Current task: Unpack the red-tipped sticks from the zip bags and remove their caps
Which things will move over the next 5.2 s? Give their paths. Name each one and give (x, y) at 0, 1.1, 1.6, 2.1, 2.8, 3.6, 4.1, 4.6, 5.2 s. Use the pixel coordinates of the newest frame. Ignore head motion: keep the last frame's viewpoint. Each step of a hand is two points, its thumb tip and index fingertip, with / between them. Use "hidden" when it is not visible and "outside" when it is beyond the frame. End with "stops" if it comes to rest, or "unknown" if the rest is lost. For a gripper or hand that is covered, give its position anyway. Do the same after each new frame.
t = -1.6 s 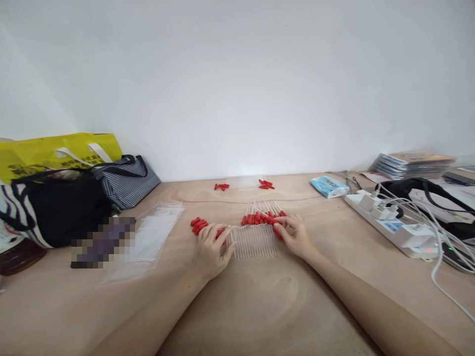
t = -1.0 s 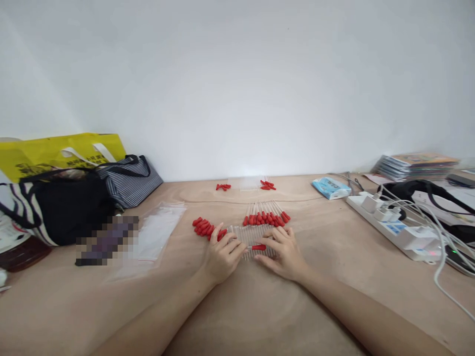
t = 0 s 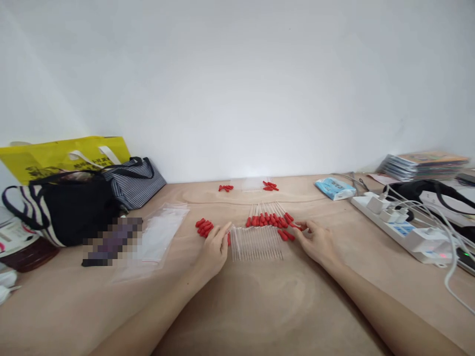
clear stick: (233, 234) (246, 240) hidden hidden hidden hidden hidden hidden hidden
red cap: (289, 218) (289, 218) (288, 217) (289, 220) (261, 246) (258, 255) (284, 226) (294, 224) (291, 234)
clear stick: (281, 208) (281, 208) (280, 208) (275, 217) (247, 247) (246, 254) (237, 239) (247, 226) (250, 244)
left hand: (225, 234)/(233, 225) (243, 232)/(248, 233) (235, 240)/(238, 239) (235, 239)/(238, 231) (246, 247)/(249, 246) (246, 251)/(247, 255) (233, 242)/(237, 242) (245, 234)/(252, 234) (251, 238)/(253, 240)
right hand: (294, 228)/(293, 227) (292, 227)/(291, 235) (280, 221)/(284, 224) (284, 223)/(282, 223) (260, 250)/(258, 244) (261, 256)/(259, 256) (284, 226)/(281, 225) (291, 226)/(292, 227) (293, 217)/(294, 219)

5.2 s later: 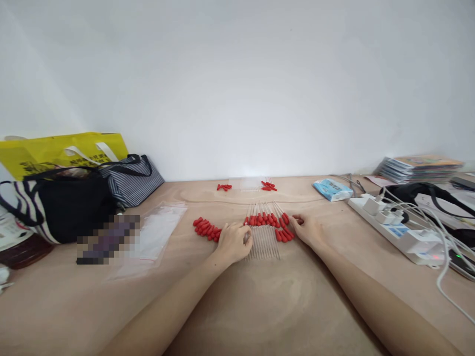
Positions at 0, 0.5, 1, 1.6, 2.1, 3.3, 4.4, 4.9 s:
red cap: (285, 218) (285, 218) (276, 225) (259, 247) (255, 253) (293, 215) (289, 233) hidden
clear stick: (278, 208) (282, 207) (264, 219) (245, 247) (244, 252) (236, 225) (249, 242) hidden
left hand: (248, 238)/(250, 239) (241, 231)/(243, 230) (237, 241)/(240, 234) (246, 247)/(249, 246) (243, 249)/(247, 252) (223, 236)/(234, 225) (268, 260)/(254, 251) (267, 275)/(258, 245)
right hand: (290, 218)/(291, 220) (289, 216)/(289, 222) (278, 228)/(277, 228) (258, 249)/(257, 245) (257, 255)/(262, 257) (293, 219)/(290, 222) (288, 225)/(292, 234) (285, 216)/(289, 222)

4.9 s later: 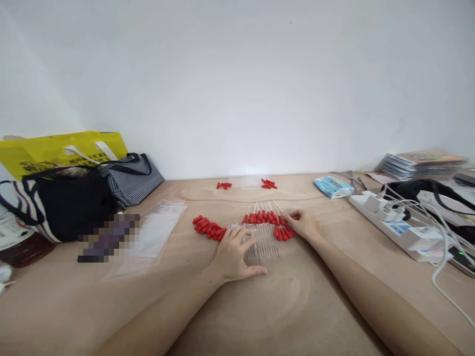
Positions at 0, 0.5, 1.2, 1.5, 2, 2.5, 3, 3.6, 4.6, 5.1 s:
red cap: (286, 218) (288, 213) (258, 243) (255, 245) (255, 251) (290, 211) (289, 227) (289, 228) hidden hidden
clear stick: (278, 208) (279, 205) (244, 243) (243, 245) (244, 251) (231, 227) (254, 235) (258, 239) hidden hidden
left hand: (267, 272)/(257, 243) (259, 260)/(254, 237) (242, 244)/(248, 240) (243, 245)/(247, 245) (243, 248)/(247, 251) (221, 234)/(229, 227) (250, 235)/(258, 233) (257, 232)/(259, 233) (244, 254)/(242, 232) (236, 244)/(240, 234)
right hand: (284, 214)/(289, 220) (289, 212)/(292, 220) (261, 243)/(263, 245) (256, 247)/(255, 245) (259, 252)/(258, 253) (290, 215)/(289, 216) (289, 220)/(292, 228) (290, 220)/(293, 232) (277, 216)/(283, 222) (285, 213)/(285, 217)

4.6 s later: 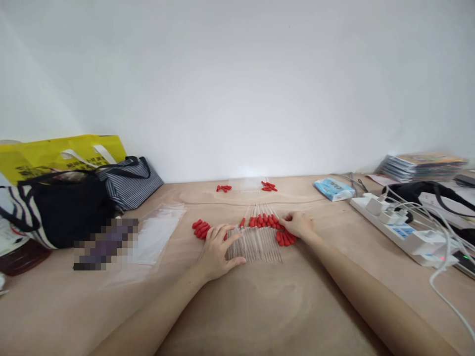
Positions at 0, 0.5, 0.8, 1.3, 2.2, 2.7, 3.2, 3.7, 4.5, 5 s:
red cap: (284, 221) (287, 215) (273, 244) (263, 252) (259, 258) (280, 228) (294, 220) (292, 231) hidden hidden
clear stick: (275, 212) (278, 204) (254, 244) (249, 253) (250, 259) (237, 243) (247, 220) (251, 231) hidden hidden
left hand: (245, 259)/(243, 237) (237, 249)/(241, 239) (240, 247)/(242, 233) (252, 254)/(255, 252) (248, 256)/(253, 260) (236, 243)/(239, 245) (246, 233)/(249, 227) (248, 233)/(252, 231) (230, 247)/(232, 248) (230, 246)/(233, 244)
right hand: (279, 219)/(284, 225) (287, 216)/(287, 221) (272, 244)/(274, 247) (262, 253)/(262, 251) (266, 259)/(263, 260) (284, 231)/(280, 229) (292, 223)/(293, 223) (292, 222)/(293, 230) (274, 215)/(280, 222) (279, 216)/(281, 222)

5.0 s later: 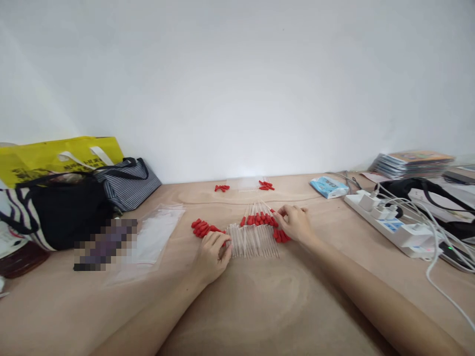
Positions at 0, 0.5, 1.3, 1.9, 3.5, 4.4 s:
red cap: (274, 213) (264, 245) (263, 252) (293, 216) (288, 230) hidden
clear stick: (265, 207) (251, 246) (252, 253) (245, 223) hidden hidden
red cap: (243, 222) (243, 222) (243, 222) (243, 222) hidden (242, 257)
clear stick: (246, 211) (246, 211) (246, 211) hidden hidden (252, 257)
left hand: (229, 244)/(231, 242) (251, 249)/(255, 245) (247, 250)/(250, 252) (238, 234)/(247, 223) unknown
right hand: (276, 214)/(278, 219) (268, 246)/(269, 248) (268, 252)/(267, 253) (293, 219)/(291, 216) (291, 222)/(292, 229) (258, 258)/(254, 255)

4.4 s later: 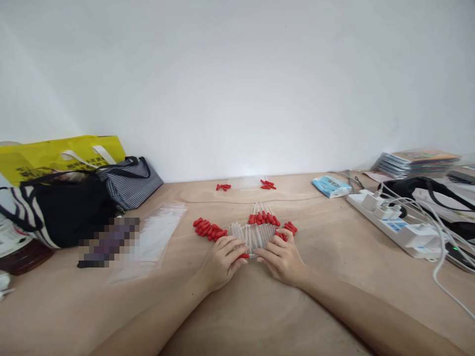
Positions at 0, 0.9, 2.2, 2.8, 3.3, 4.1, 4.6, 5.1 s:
red cap: (243, 256) (189, 227) (196, 225) hidden hidden hidden hidden hidden
clear stick: (254, 256) (269, 229) (267, 239) hidden hidden hidden hidden hidden
red cap: (251, 220) (251, 220) (248, 217) (240, 246) (245, 258) (190, 228) (197, 224) (199, 223)
clear stick: (254, 209) (254, 209) (253, 207) (256, 241) (253, 258) (270, 227) (263, 239) (260, 239)
left hand: (245, 260)/(249, 252) (193, 228)/(194, 221) (256, 221)/(248, 222) (237, 246)/(235, 247) (246, 260)/(247, 258) (197, 225)/(200, 224) (197, 220)/(195, 221) (198, 218)/(198, 219)
right hand: (260, 257)/(255, 254) (279, 236)/(271, 234) (265, 243)/(265, 238) (268, 242)/(266, 223) (261, 259)/(257, 258) (279, 231)/(274, 231) (267, 235)/(264, 234) (258, 246)/(262, 233)

